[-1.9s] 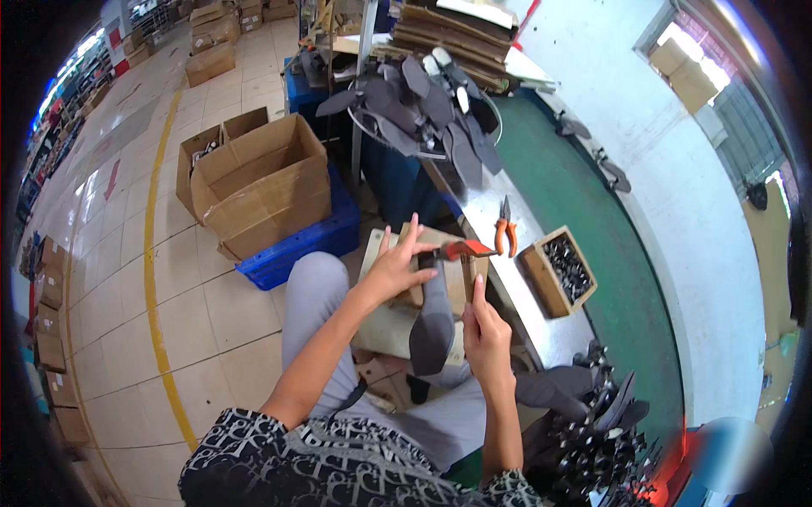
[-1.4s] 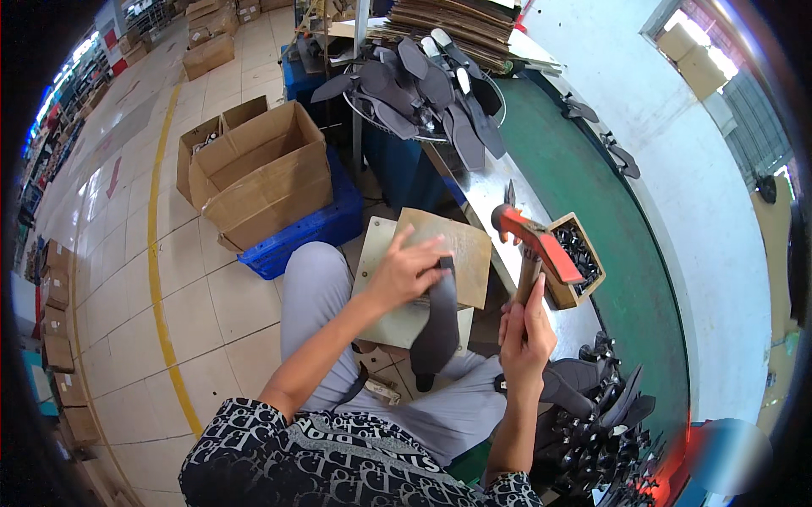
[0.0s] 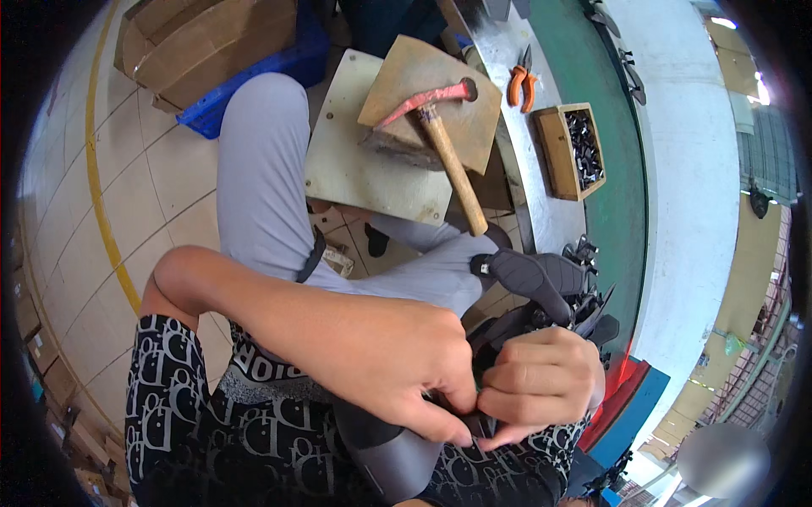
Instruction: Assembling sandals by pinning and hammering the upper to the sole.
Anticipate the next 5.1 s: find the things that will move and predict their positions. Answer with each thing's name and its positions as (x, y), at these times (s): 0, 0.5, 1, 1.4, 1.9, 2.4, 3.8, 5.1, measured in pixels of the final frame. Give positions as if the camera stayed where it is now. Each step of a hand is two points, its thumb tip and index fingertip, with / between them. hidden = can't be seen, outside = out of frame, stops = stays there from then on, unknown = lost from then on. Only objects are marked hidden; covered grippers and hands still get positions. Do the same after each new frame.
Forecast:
orange-handled pliers: (523, 80) (523, 80) (523, 80) (546, 84) (496, 310) (491, 316) (468, 312) (489, 244)
dark gray heeled sandal sole: (400, 454) (388, 428) (398, 332) (392, 321) (416, 359) (417, 370) (411, 360) (380, 345)
left hand: (449, 442)/(439, 425) (436, 435)/(427, 427) (438, 301)/(439, 290) (414, 271)/(392, 260) (441, 322)/(407, 308) (443, 334)/(412, 318) (437, 300)/(410, 322) (405, 288)/(390, 318)
right hand: (476, 438)/(483, 393) (460, 419)/(463, 388) (533, 105)/(536, 113) (548, 87)/(531, 86) (497, 343)/(491, 325) (509, 357)/(502, 332) (471, 343)/(471, 321) (506, 281)/(499, 266)

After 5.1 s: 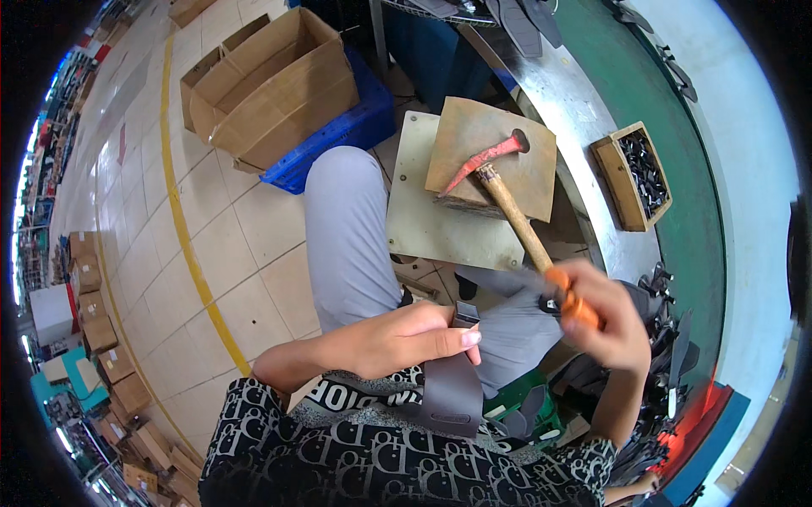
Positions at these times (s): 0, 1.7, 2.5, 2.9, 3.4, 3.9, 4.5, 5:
orange-handled pliers: (558, 290) (526, 349) (609, 161) (562, 95) (568, 105) stops
dark gray heeled sandal sole: (450, 387) (453, 394) (448, 400) (462, 351) (539, 228) (632, 235) (499, 450) hidden
dark sandal sole with white heel: (557, 294) (557, 294) (557, 294) (557, 294) (557, 294) (557, 294) (571, 291) (605, 292)
dark sandal sole: (636, 309) (636, 309) (636, 309) (636, 309) (636, 309) (636, 309) (575, 284) (599, 295)
left hand: (473, 338)/(462, 363) (480, 342)/(457, 369) (475, 359)/(461, 382) (485, 272)/(485, 291) (524, 81)/(514, 99) (676, 98)/(660, 118) (552, 295)/(563, 253) (605, 320)/(596, 301)
right hand: (568, 327)/(564, 312) (533, 382)/(530, 360) (610, 189)/(610, 197) (564, 108)/(577, 110) (597, 282)/(601, 280) (594, 391)/(606, 361) (493, 454)/(502, 457) (553, 331)/(595, 315)

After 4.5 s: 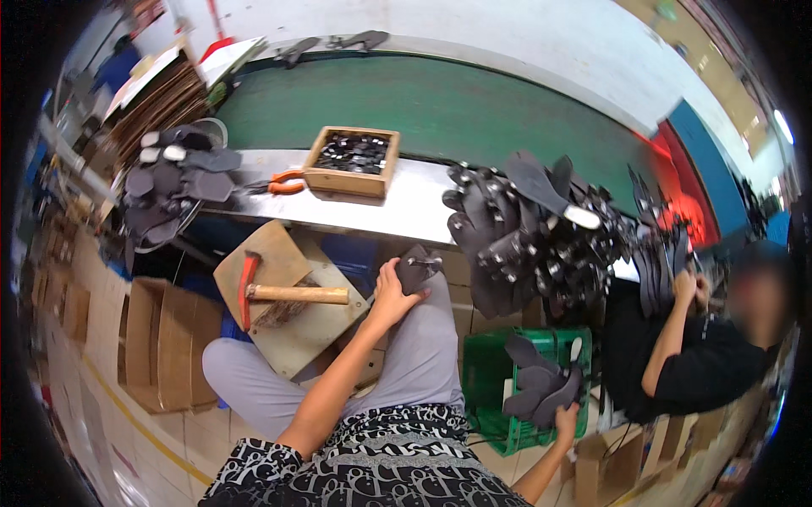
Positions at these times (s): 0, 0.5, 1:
dark sandal sole with white heel: (414, 270) (334, 276) (350, 235)
dark sandal sole: (424, 259) (398, 259) (427, 162)
left hand: (409, 288)/(381, 259) (357, 287)/(366, 278) (354, 221)/(341, 207)
right hand: (556, 406)/(569, 397) (384, 322)/(405, 274) (388, 222)/(400, 195)

